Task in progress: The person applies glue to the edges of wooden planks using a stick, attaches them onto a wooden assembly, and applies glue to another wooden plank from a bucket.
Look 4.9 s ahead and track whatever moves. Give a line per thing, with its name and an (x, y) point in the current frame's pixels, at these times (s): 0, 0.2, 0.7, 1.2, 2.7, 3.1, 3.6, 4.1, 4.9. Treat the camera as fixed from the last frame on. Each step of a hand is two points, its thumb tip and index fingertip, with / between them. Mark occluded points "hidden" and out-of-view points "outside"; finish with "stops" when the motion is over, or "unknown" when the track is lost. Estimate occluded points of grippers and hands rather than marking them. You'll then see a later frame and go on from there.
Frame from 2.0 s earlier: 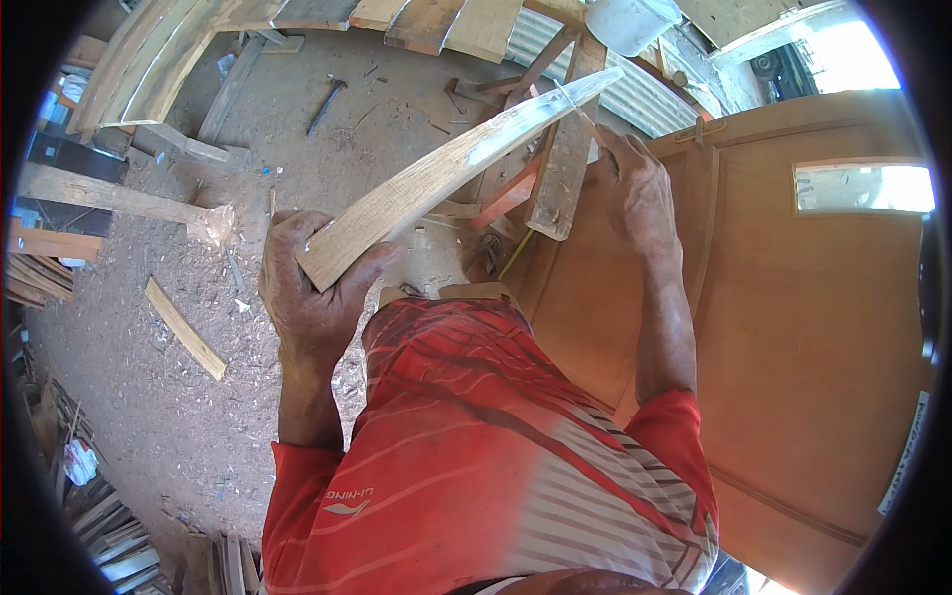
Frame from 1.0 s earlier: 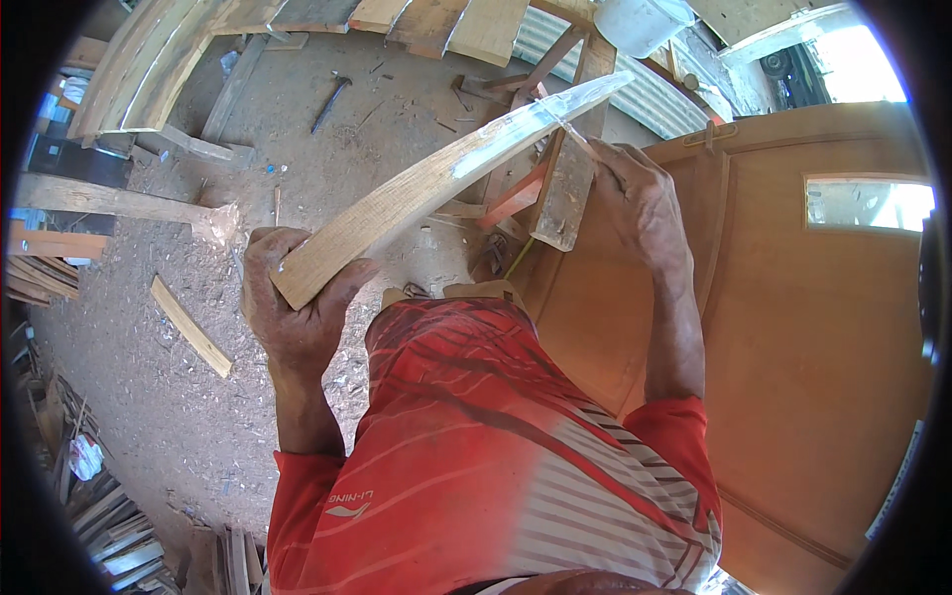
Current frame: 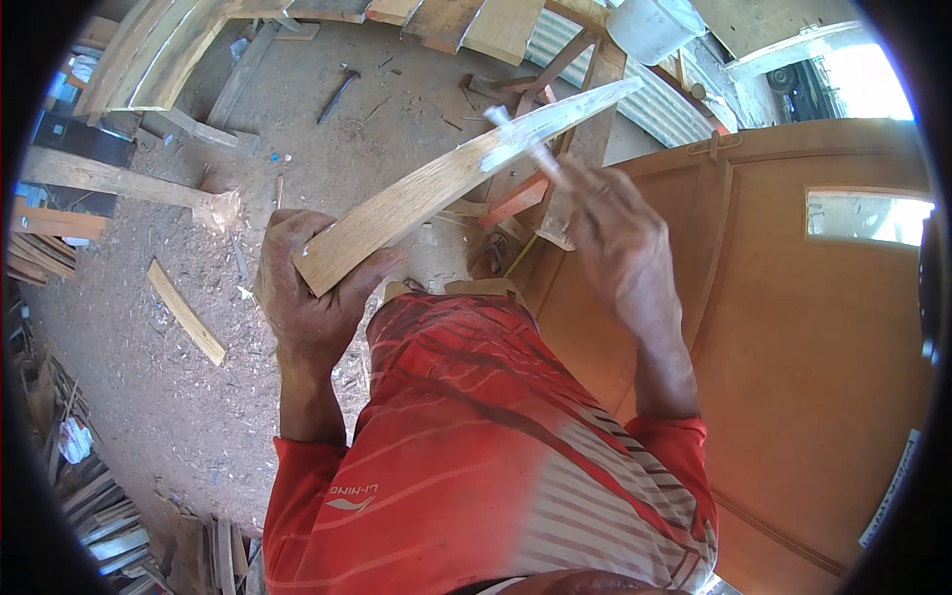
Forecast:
light wooden plank: (464, 170) (467, 166) (465, 167) (467, 165) (507, 143) (514, 124) (469, 159) (464, 190) (458, 192)
wooden glue stick: (544, 161) (501, 201) (615, 134) (612, 128) (354, 215) (367, 168) (693, 42) (659, 16) (688, 15)
left hand: (395, 254)/(331, 221) (404, 257)/(332, 220) (390, 257)/(328, 223) (395, 261)/(323, 224) (391, 314)/(314, 223) (362, 261)/(312, 225) (293, 277)/(256, 259) (271, 355)/(216, 325) (262, 364)/(215, 330)
right hand: (569, 219)/(560, 170) (553, 243)/(542, 190) (632, 169)/(628, 139) (629, 167)/(625, 134) (437, 224)/(401, 154) (451, 186)/(437, 114) (701, 45)/(692, 52) (665, 15)/(672, 14) (704, 23)/(707, 29)

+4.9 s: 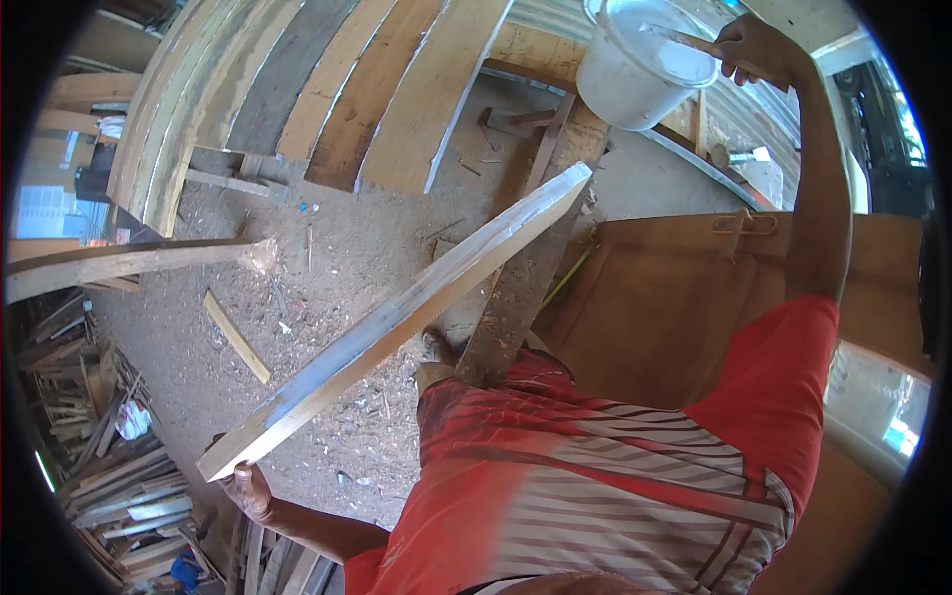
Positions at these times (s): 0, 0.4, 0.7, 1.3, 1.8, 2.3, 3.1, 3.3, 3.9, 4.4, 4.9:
light wooden plank: (402, 317) (370, 315) (313, 361) (291, 394) (360, 327) (408, 317) (409, 329) (409, 327) (391, 311) (297, 386) (280, 431)
wooden glue stick: (692, 42) (708, 149) (363, 397) (338, 414) (720, 111) hidden hidden hidden (707, 68) (336, 428) (306, 457)
left hand: (237, 472)/(216, 443) (233, 433)/(216, 406) (252, 419)/(233, 393) (263, 424)/(245, 397) (255, 414)/(238, 385) (247, 453)/(231, 422) (248, 465)/(231, 439) (245, 464)/(229, 437) (231, 448)/(212, 426) (265, 428)/(243, 396) (274, 445)/(258, 416)
right hand: (717, 54)/(725, 59) (711, 156)/(692, 137) (401, 429)/(377, 397) (385, 453)/(343, 430) (743, 150)/(735, 116) (650, 43)/(665, 45) (657, 66)/(660, 63) (661, 59)/(666, 61) (721, 74)/(716, 82) (368, 467)/(345, 437) (348, 492)/(312, 477)

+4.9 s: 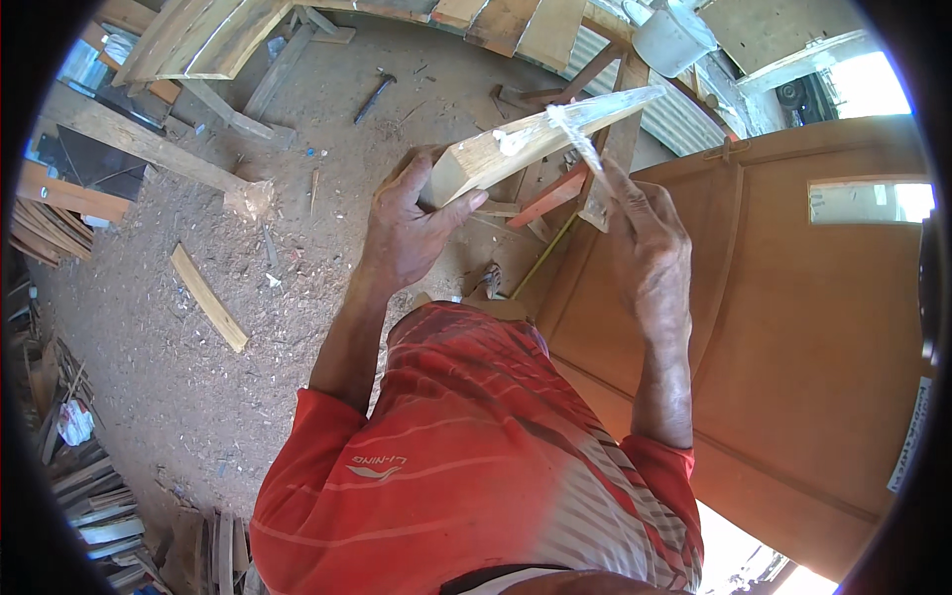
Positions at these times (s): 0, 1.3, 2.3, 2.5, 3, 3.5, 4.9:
light wooden plank: (543, 135) (541, 162) (546, 152) (545, 155) (542, 152) (539, 152) (534, 144)
wooden glue stick: (588, 152) (545, 192) (526, 202) (569, 183) (574, 174) (554, 185) (589, 166)
left hand: (478, 195)/(462, 154) (497, 222)/(482, 174) (490, 218)/(475, 175) (488, 219)/(474, 176) (482, 215)/(466, 173) (482, 216)/(466, 172) (465, 212)/(449, 166)
right hand: (608, 218)/(603, 167) (581, 275)/(566, 217) (573, 285)/(572, 221) (595, 261)/(590, 200) (597, 253)/(599, 195) (577, 245)/(577, 202) (606, 190)/(595, 174)

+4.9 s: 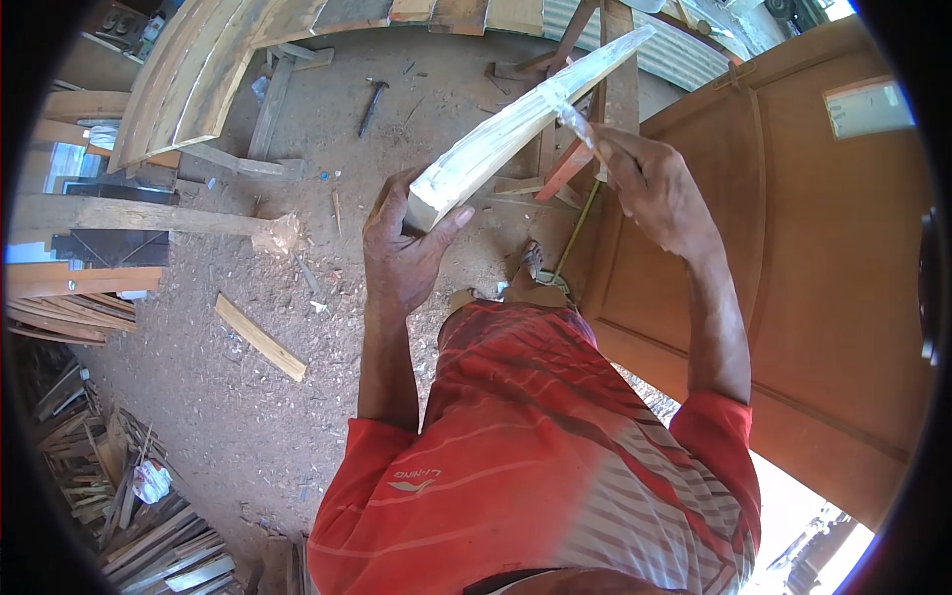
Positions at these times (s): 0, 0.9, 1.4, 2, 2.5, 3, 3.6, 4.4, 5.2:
wooden glue stick: (583, 131) (568, 144) (601, 122) (583, 123) (497, 186) (527, 146) (575, 90) (585, 79) (640, 51)
left hand: (465, 212)/(436, 169) (469, 209)/(440, 163) (468, 208)/(439, 164) (472, 206)/(441, 161) (477, 207)/(444, 159) (470, 203)/(442, 164) (459, 200)/(430, 161) (451, 201)/(423, 160) (441, 221)/(407, 183)
right hand: (607, 153)/(593, 137) (597, 192)/(583, 145) (618, 165)/(605, 130) (604, 174)/(592, 128) (561, 228)/(527, 166) (571, 210)/(537, 154) (607, 139)/(584, 95) (622, 128)/(603, 89) (654, 82)/(644, 58)

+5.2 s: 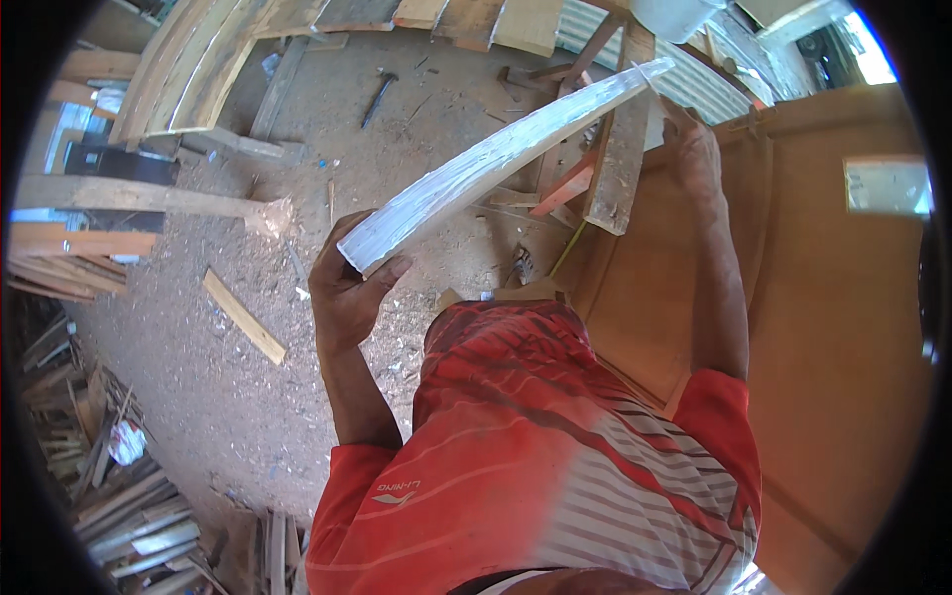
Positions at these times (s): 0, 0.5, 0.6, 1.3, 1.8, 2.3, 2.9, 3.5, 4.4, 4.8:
light wooden plank: (498, 155) (495, 159) (492, 162) (487, 168) (506, 158) (500, 137) (506, 137) (505, 142) (573, 104) (557, 85)
wooden glue stick: (654, 91) (462, 241) (437, 282) (453, 245) (480, 207) (657, 98) (587, 90) (684, 90) (648, 86) (638, 98)
left hand: (407, 263)/(378, 220) (412, 260)/(387, 215) (413, 261)/(390, 215) (419, 254)/(398, 212) (415, 256)/(397, 219) (374, 256)/(346, 227) (366, 275)/(329, 243) (370, 266)/(329, 238) (400, 62)/(369, 54) (442, 22)/(412, 12)
right hand: (663, 127)/(657, 98) (526, 292)/(491, 243) (513, 306)/(479, 265) (524, 293)/(492, 247) (546, 255)/(516, 210) (666, 130)/(667, 112) (592, 119)/(595, 104) (682, 101)/(677, 94) (650, 85)/(638, 91) (634, 99)/(626, 106)

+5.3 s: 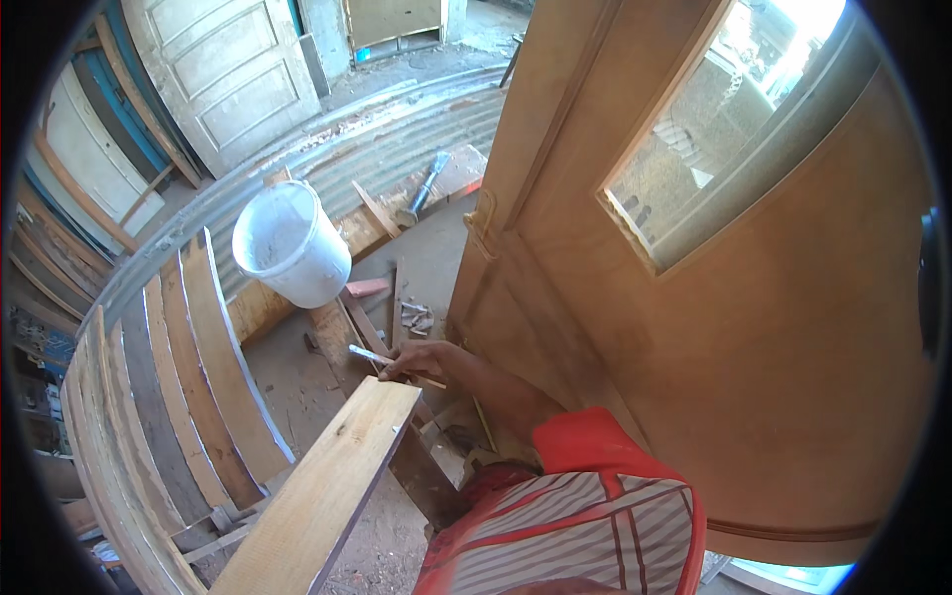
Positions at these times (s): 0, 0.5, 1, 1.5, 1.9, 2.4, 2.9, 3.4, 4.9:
light wooden plank: (315, 498) (304, 507) (323, 496) (333, 529) (320, 553) (339, 560) (339, 552) (347, 524) (420, 545)
wooden glue stick: (387, 361) (386, 364) (384, 365) (391, 371) (359, 345) (397, 366) (383, 442) (323, 233) (286, 220)
left hand: (247, 570)/(227, 558) (249, 580)/(227, 568) (247, 584)/(223, 574) outside unknown
right hand: (381, 380)/(387, 380) (385, 382)/(393, 382) (383, 383)/(393, 383) (390, 389)/(394, 389) (363, 371)/(364, 369) (387, 373)/(378, 360) (424, 461)/(399, 447) (363, 245)/(327, 224) (288, 227)/(317, 203)

